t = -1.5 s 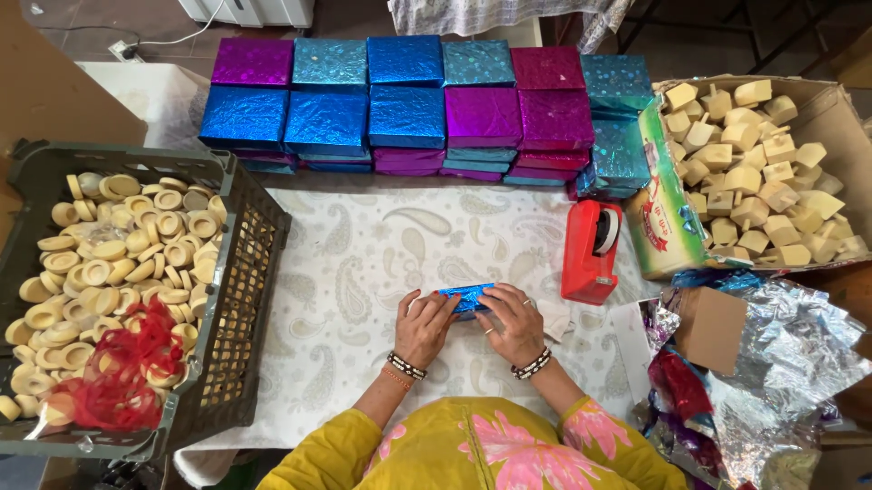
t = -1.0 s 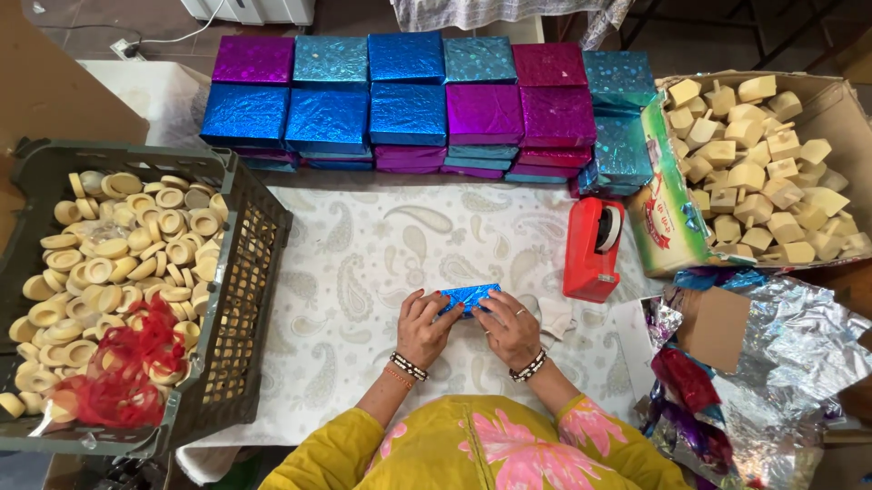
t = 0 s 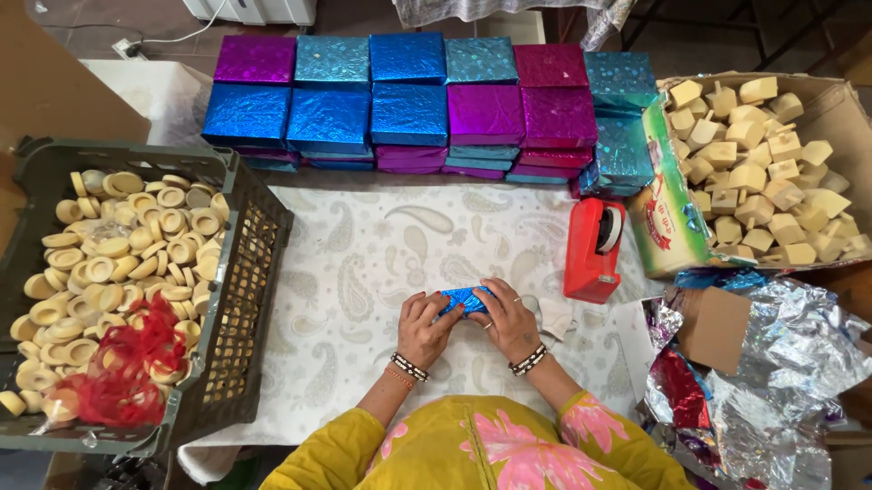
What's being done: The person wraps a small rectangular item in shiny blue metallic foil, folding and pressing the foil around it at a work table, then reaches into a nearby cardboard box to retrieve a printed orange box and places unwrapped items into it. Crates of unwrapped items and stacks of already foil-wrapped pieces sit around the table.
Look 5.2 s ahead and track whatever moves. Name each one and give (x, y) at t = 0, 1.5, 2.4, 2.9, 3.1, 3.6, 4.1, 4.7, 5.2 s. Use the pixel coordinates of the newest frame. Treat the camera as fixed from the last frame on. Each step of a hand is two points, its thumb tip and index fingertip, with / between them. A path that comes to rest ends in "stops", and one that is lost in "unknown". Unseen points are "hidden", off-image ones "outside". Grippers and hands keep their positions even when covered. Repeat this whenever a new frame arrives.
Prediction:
blue foil-wrapped box: (465, 301) (465, 302) (475, 286) (606, 199) (640, 175) (632, 141) (632, 130) stops
left hand: (451, 317)/(462, 306) (457, 323)/(441, 298) (471, 336)/(469, 306) (428, 319)/(416, 287) stops
right hand: (470, 316)/(478, 289) (502, 312)/(514, 283) (502, 311)/(496, 310) (611, 235)/(606, 236) (634, 203)/(630, 207) (628, 162)/(621, 177) (622, 151)/(620, 174) (476, 319)/(480, 332) (486, 328)/(485, 339)

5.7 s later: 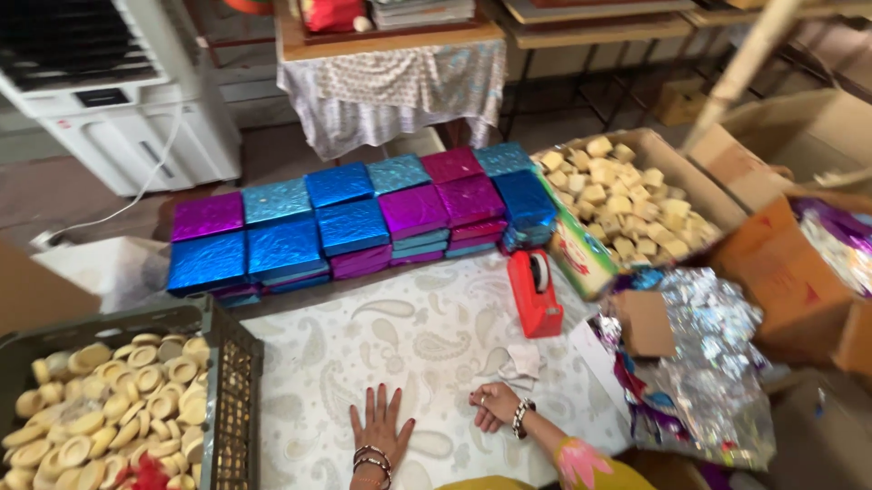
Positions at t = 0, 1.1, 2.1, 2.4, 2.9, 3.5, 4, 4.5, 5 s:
purple foil sheet: hidden outside outside outside (651, 468) (709, 458) (684, 461) (698, 475) (698, 475)
teal foil sheet: hidden hidden outside outside (608, 489) outside outside (692, 488) (692, 488)
left hand: (411, 422)/(395, 389) (396, 444)/(386, 407) (476, 408)/(458, 375) (504, 396)/(481, 367) (504, 395)/(485, 367) (497, 396)/(483, 367) (515, 391)/(499, 369) (531, 383)/(503, 360) (522, 391)/(498, 364)
right hand: (473, 394)/(472, 404) (544, 471)/(543, 468) outside outside (600, 475)/(604, 466) outside/(689, 489) outside outside outside

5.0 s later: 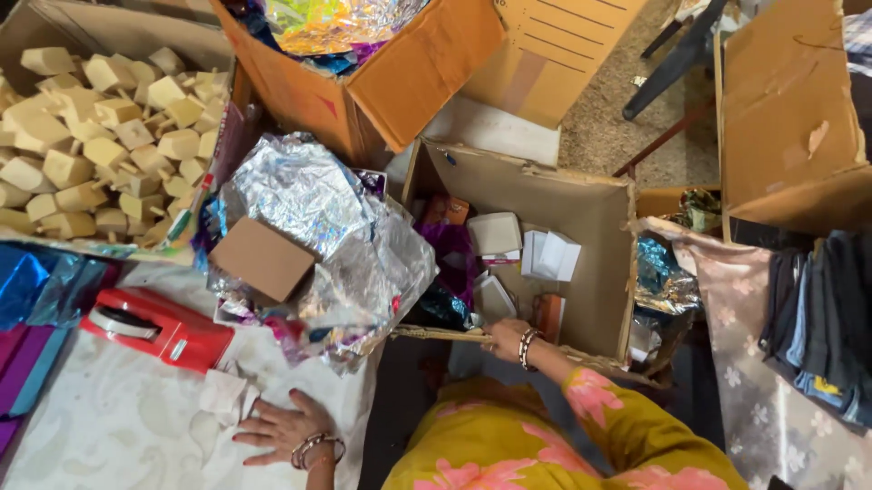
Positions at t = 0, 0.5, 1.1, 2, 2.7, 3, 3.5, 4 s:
orange printed box lid: (548, 316) (548, 316) (548, 316) (533, 335) (523, 303) (508, 226) (288, 417) (246, 465)
left hand: (295, 390)/(251, 402) (306, 376)/(264, 385) (295, 376)/(253, 385) (318, 372)/(250, 404) (345, 380)/(293, 389) (356, 390)/(316, 382) (383, 426)/(343, 404) (383, 433)/(337, 410)
right hand: (481, 350)/(485, 337) (486, 330)/(485, 309) (477, 341)/(479, 323) (511, 330)/(518, 321) (534, 295)/(540, 275) (545, 234)/(549, 212) (323, 414)/(317, 370) (422, 381)/(414, 373)

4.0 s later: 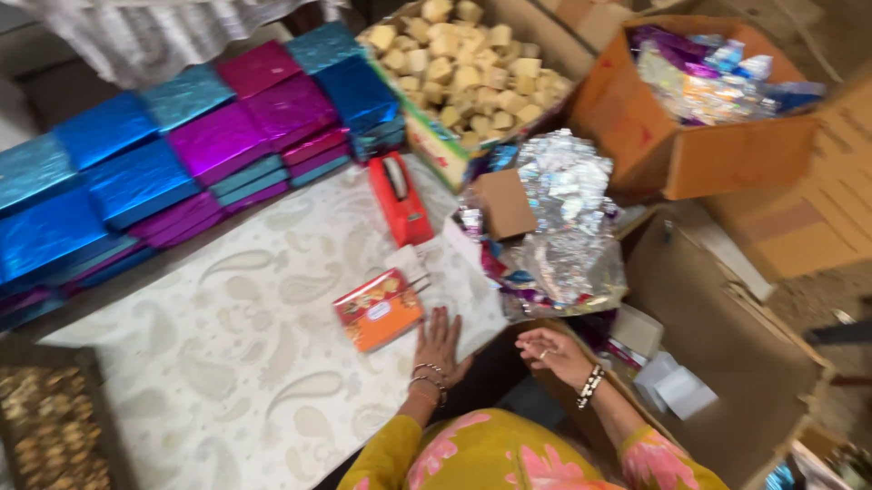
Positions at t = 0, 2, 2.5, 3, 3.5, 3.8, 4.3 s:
light pink box tray: (636, 331) (644, 320) (693, 338) (671, 347) (586, 362) (608, 358) (638, 354)
white and magenta box lid: (624, 354) (628, 339) (654, 328) (613, 328) (538, 352) (547, 353) (550, 252)
right hand: (529, 346)/(522, 339) (654, 337)/(641, 339) (699, 351)/(677, 342) (689, 337)/(659, 330) (612, 347)/(596, 334) (637, 340)/(621, 335) (698, 363)/(687, 364)

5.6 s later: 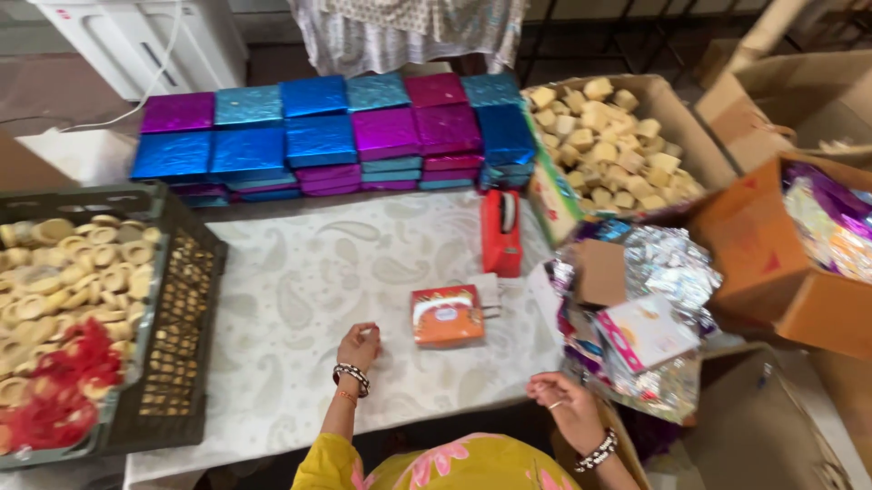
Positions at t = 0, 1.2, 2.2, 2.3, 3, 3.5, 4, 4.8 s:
orange printed box lid: (447, 316) (393, 322) (395, 321) (394, 321) (393, 316) (392, 317) (397, 320) (367, 292)
left hand: (380, 330)/(379, 326) (347, 334)/(356, 330) (349, 336)/(357, 332) (349, 336)/(358, 332) (360, 330)/(355, 325) (354, 325)/(349, 317) (357, 325)/(351, 320) (337, 310)/(334, 305)
right hand: (548, 385)/(539, 378) (435, 313)/(436, 299) (458, 317)/(461, 295) (459, 316)/(461, 295) (416, 325)/(425, 301) (419, 330)/(428, 307) (426, 331)/(437, 310) (428, 310)/(435, 291)

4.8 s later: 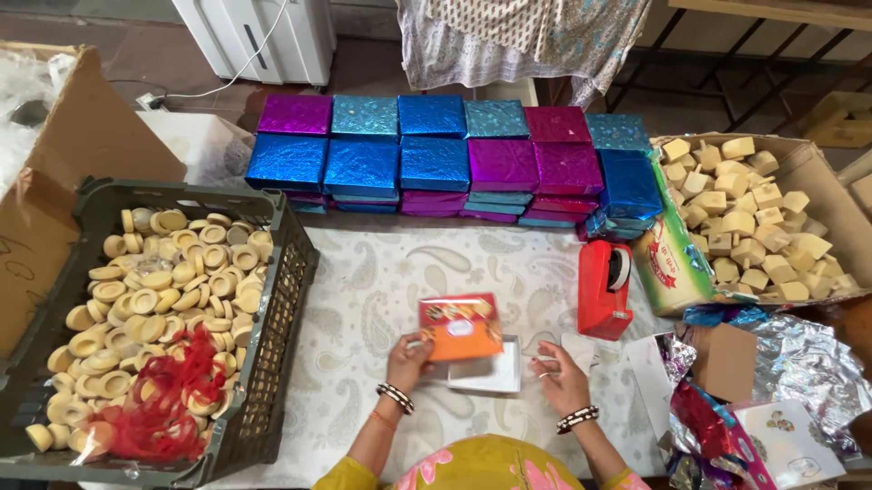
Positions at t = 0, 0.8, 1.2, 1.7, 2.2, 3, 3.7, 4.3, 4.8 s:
orange printed box lid: (459, 327) (381, 313) stops
handful of wooden spinning tops: hidden hidden hidden hidden hidden hidden (752, 244) (705, 249) (488, 353)
left hand: (429, 343)/(424, 336) (418, 352)/(407, 334) (447, 380)/(446, 352) (445, 378)/(443, 351) (437, 377)/(435, 354) (436, 384)/(431, 357) (444, 383)/(438, 357) stops
right hand: (533, 363)/(539, 343) (560, 386)/(572, 354) (559, 383)/(571, 352) (558, 381)/(569, 351) (583, 364)/(597, 329) (722, 246)/(769, 209) (735, 260)/(761, 225) (694, 272)/(712, 232) (506, 368)/(491, 335)

